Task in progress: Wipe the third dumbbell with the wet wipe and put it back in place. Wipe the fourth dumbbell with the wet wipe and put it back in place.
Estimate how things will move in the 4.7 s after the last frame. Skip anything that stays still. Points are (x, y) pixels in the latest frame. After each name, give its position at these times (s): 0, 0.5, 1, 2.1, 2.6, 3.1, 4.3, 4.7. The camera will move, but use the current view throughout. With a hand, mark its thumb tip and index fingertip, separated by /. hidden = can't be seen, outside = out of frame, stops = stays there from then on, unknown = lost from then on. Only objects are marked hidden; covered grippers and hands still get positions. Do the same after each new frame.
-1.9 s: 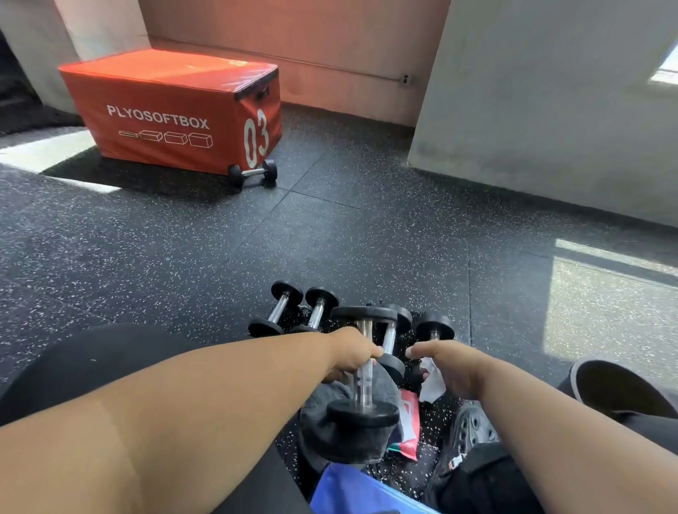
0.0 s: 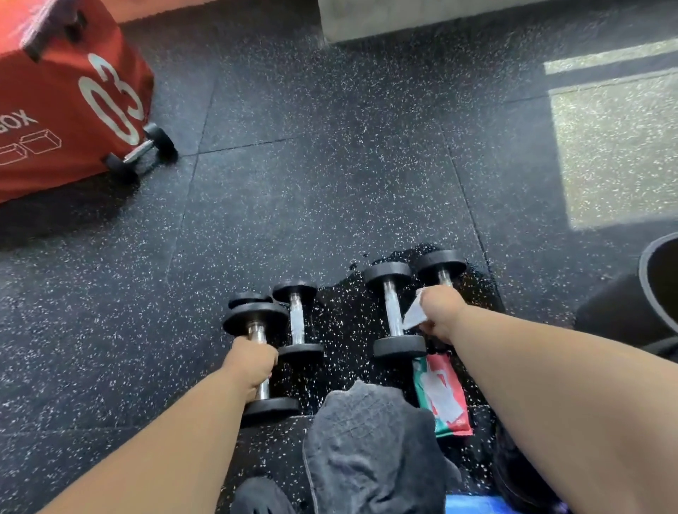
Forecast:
small black dumbbell with thin ends: hidden (331, 316) (344, 314) (345, 315) (343, 309) stops
black dumbbell with thick ends: (393, 311) (393, 311) (393, 311) (396, 314) (397, 310) (379, 287) outside (364, 500)
white wet wipe: (415, 312) (409, 308) (403, 299) (385, 295) (391, 287) hidden (312, 456) (309, 458)
right hand: (427, 298)/(421, 297) (418, 304)/(408, 289) (414, 300)/(417, 282) (391, 287)/(395, 303) (387, 296)/(385, 298) (352, 274)/(354, 274) (348, 480)/(341, 454) (329, 456)/(345, 442)

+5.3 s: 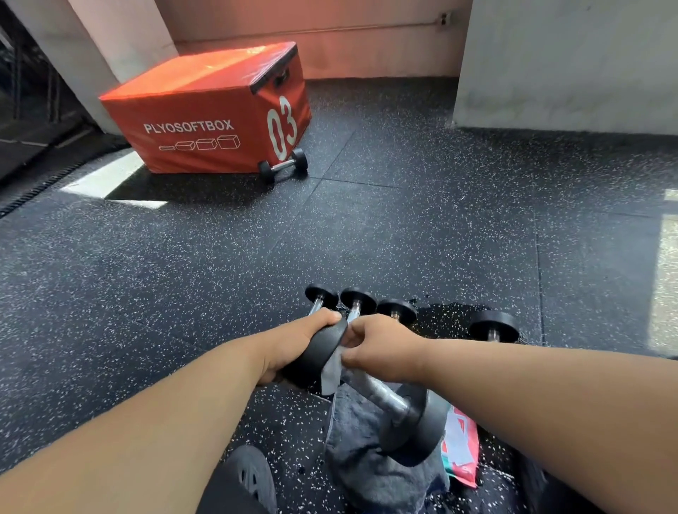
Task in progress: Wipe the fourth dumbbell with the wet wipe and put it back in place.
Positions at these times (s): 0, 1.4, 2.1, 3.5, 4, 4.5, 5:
black dumbbell with thick ends: (367, 386) (363, 391) (364, 392) (360, 399) (369, 403) (369, 403) (365, 408)
left hand: (338, 314)/(338, 356) (333, 319)/(335, 364) (331, 321)/(331, 367) (331, 328)/(326, 372) (345, 334)/(341, 346) (341, 333)/(338, 363) (339, 335)/(333, 359)
right hand: (346, 357)/(347, 356) (322, 381)/(326, 376) (331, 387)/(342, 383) (332, 385)/(345, 386) (331, 401)/(336, 400) (334, 402)/(337, 397) (320, 396)/(325, 387)

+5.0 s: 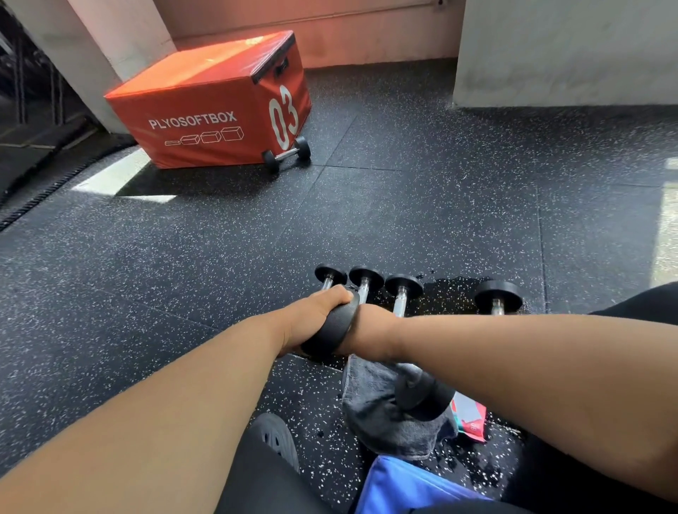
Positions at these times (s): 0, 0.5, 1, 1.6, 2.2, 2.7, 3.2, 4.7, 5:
white wet wipe: hidden (350, 335) (357, 344) (358, 329) (370, 342) (363, 336) (385, 350) (389, 359) (387, 351)
left hand: (352, 293)/(348, 316) (348, 292)/(348, 325) (357, 293)/(355, 315) (358, 293)/(357, 308) (361, 293)/(357, 311) (364, 292)/(354, 315) (364, 295)/(355, 316) (371, 312)/(373, 289) (371, 299)/(363, 308)
right hand: (337, 351)/(340, 345) (347, 344)/(365, 341) (356, 355)/(356, 356) (357, 354)/(359, 356) (368, 364)/(389, 358) (362, 340)/(378, 348) (380, 364)/(410, 361) (391, 383)/(407, 371) (382, 366)/(407, 360)

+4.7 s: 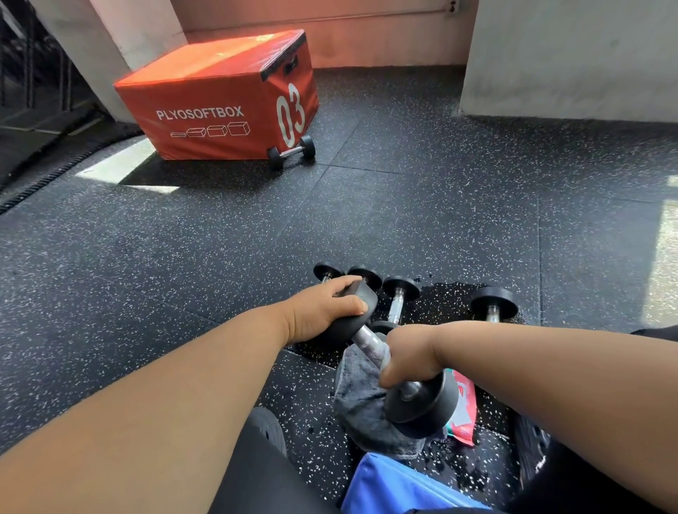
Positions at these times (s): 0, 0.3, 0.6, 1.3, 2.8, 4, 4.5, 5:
white wet wipe: (382, 357) (381, 349) (381, 349) (390, 366) (393, 355) (407, 370) (408, 374) (404, 377)
left hand: (367, 309)/(370, 287) (368, 296)/(359, 305) (371, 308)/(369, 289) (370, 312)/(370, 281) (367, 291)/(360, 313) (379, 303)/(373, 286) (378, 306)/(366, 280) (373, 303)/(367, 284)
right hand: (383, 381)/(400, 370) (375, 364)/(400, 360) (375, 378)/(386, 367) (385, 392)/(396, 374) (380, 381)/(411, 362) (405, 392)/(381, 328) (409, 399)/(413, 362) (410, 392)/(404, 375)

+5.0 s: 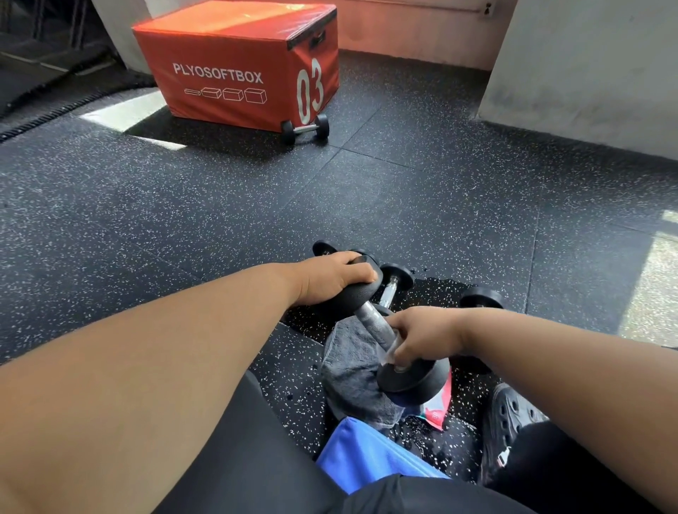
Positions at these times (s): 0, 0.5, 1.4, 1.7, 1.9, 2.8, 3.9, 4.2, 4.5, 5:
white wet wipe: (393, 350) (384, 340) (389, 357) (389, 359) (395, 360) (391, 370) (401, 363) (401, 358) (404, 359) (398, 364)
left hand: (377, 273)/(371, 259) (375, 270)/(370, 262) (377, 273)/(372, 262) (373, 275)/(372, 267) (375, 276)/(371, 268) (380, 278)/(372, 273) (374, 275)/(368, 262) stops
right hand: (397, 364)/(393, 349) (379, 354)/(385, 335) (390, 361)/(371, 330) (391, 365)/(380, 348) (397, 372)/(385, 352) (374, 376)/(376, 348) (395, 353)/(387, 334) (404, 342)/(388, 325) (393, 333)/(405, 319) (389, 354)/(395, 326)

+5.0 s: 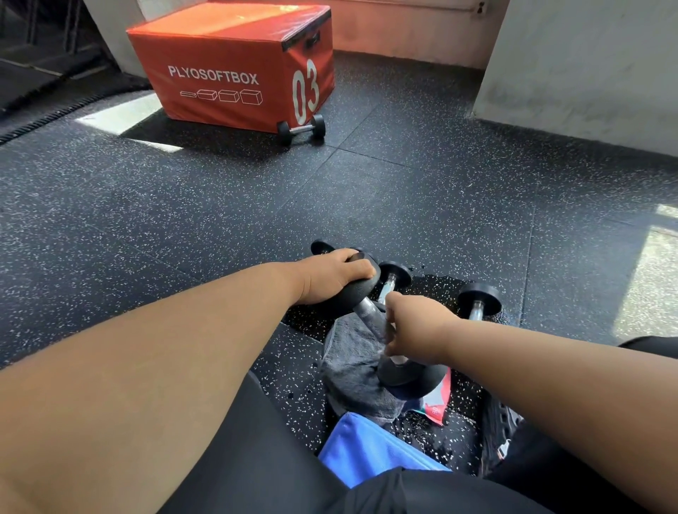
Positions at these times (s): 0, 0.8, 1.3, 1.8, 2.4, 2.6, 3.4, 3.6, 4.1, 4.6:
black dumbbell with thick ends: (379, 324) (380, 325) (381, 326) (378, 326) (379, 325) (377, 327) (392, 331) (397, 329) (421, 315) (459, 290)
white wet wipe: (397, 358) (392, 359) (389, 359) (395, 356) (402, 351) (404, 350) (419, 315) (455, 345) hidden hidden
left hand: (376, 271)/(369, 263) (374, 272)/(366, 259) (381, 273)/(366, 254) (373, 272)/(363, 258) (371, 271)/(360, 255) (371, 273)/(358, 256) (399, 271)/(385, 247) (410, 271)/(397, 245) (423, 239)/(395, 226) (400, 258)/(385, 241)
right hand: (389, 349)/(394, 321) (392, 359)/(372, 329) (395, 365)/(372, 340) (390, 360)/(371, 331) (390, 361)/(377, 337) (399, 366)/(389, 341) (411, 304)/(399, 306) (381, 337)/(387, 334) (406, 305)/(408, 316) (440, 280)/(448, 288)

